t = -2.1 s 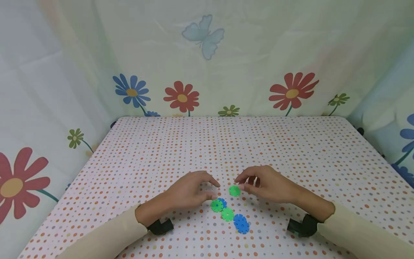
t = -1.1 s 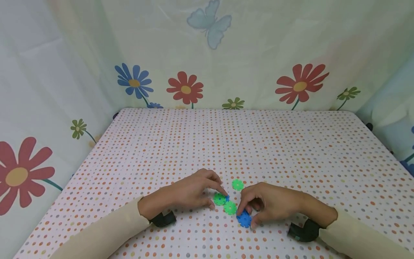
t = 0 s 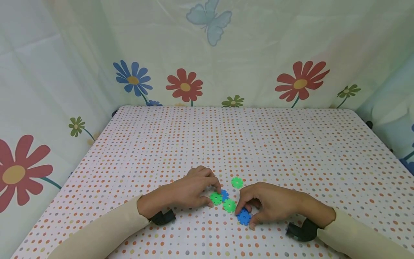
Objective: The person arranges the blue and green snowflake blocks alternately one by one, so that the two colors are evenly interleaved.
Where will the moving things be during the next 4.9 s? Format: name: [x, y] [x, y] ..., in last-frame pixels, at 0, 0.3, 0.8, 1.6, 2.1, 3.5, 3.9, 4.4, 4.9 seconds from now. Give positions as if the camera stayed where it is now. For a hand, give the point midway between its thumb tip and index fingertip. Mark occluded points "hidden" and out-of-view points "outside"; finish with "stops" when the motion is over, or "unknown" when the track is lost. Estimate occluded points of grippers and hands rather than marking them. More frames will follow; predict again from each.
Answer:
green snowflake block: [216, 198] [216, 198] [214, 198] [212, 190] [211, 189] [210, 188] [203, 180] [199, 166] [192, 145]
blue snowflake block: [245, 218] [245, 218] [243, 215] [245, 218] [246, 219] [244, 217] [240, 183] [236, 159] [234, 157]
left hand: [226, 200] [225, 200] [224, 200] [221, 192] [221, 191] [221, 190] [213, 181] [209, 165] [201, 145]
right hand: [252, 221] [252, 221] [251, 218] [252, 220] [254, 221] [254, 217] [252, 184] [247, 158] [244, 157]

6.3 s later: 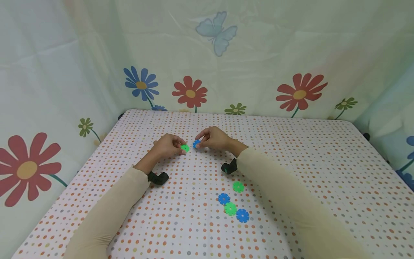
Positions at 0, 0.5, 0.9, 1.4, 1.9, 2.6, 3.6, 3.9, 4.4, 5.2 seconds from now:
left hand: [195, 148] [195, 148] [194, 148] [194, 148] [194, 148] [194, 149] [194, 149] [194, 147] [203, 145] [203, 149]
right hand: [205, 144] [203, 147] [203, 147] [202, 148] [202, 148] [202, 148] [202, 148] [205, 145] [235, 168] [246, 187]

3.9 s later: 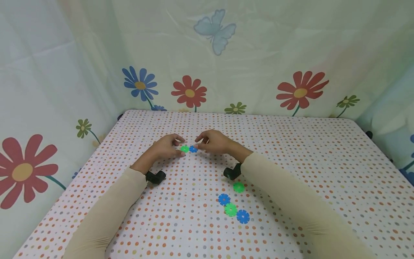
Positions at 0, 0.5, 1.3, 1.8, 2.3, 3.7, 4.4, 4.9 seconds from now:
green snowflake block: [239, 187] [239, 187] [239, 187] [239, 187] [239, 187] [240, 189] [228, 164] [218, 152]
left hand: [194, 147] [203, 145] [203, 149] stops
right hand: [204, 145] [235, 169] [246, 187] [247, 189] [248, 189] [249, 192] [237, 164] [227, 152]

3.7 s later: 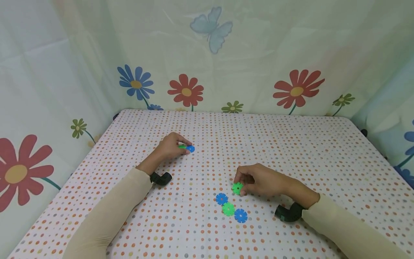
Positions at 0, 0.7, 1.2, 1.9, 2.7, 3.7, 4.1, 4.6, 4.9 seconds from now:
green snowflake block: [237, 189] [225, 163] [216, 151] [203, 146] [199, 148] stops
right hand: [246, 191] [235, 163] [225, 151] [213, 143] [208, 147] [207, 148] [208, 148] [207, 145] [214, 153]

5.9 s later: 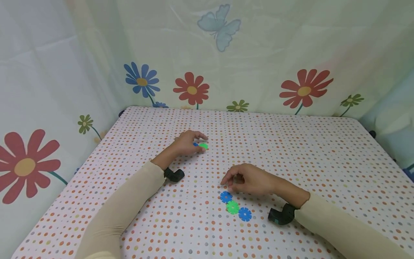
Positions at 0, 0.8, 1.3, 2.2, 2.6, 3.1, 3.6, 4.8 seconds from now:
blue snowflake block: [226, 197] [225, 197] [226, 198] [229, 200] [228, 201] [225, 198] [224, 177] [215, 147]
right hand: [234, 187] [234, 195] [235, 199] [237, 199] [236, 201] [235, 199] [234, 176] [224, 145]

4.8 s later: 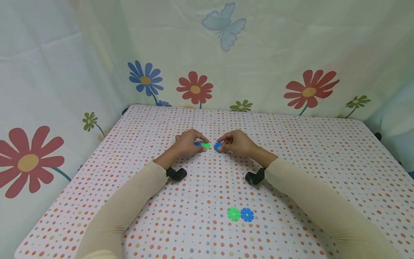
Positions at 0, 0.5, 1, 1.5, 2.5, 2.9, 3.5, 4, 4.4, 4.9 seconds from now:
right hand: [227, 145] [225, 144] [224, 146] [223, 147] [228, 148] [236, 183] [240, 213] [240, 217] stops

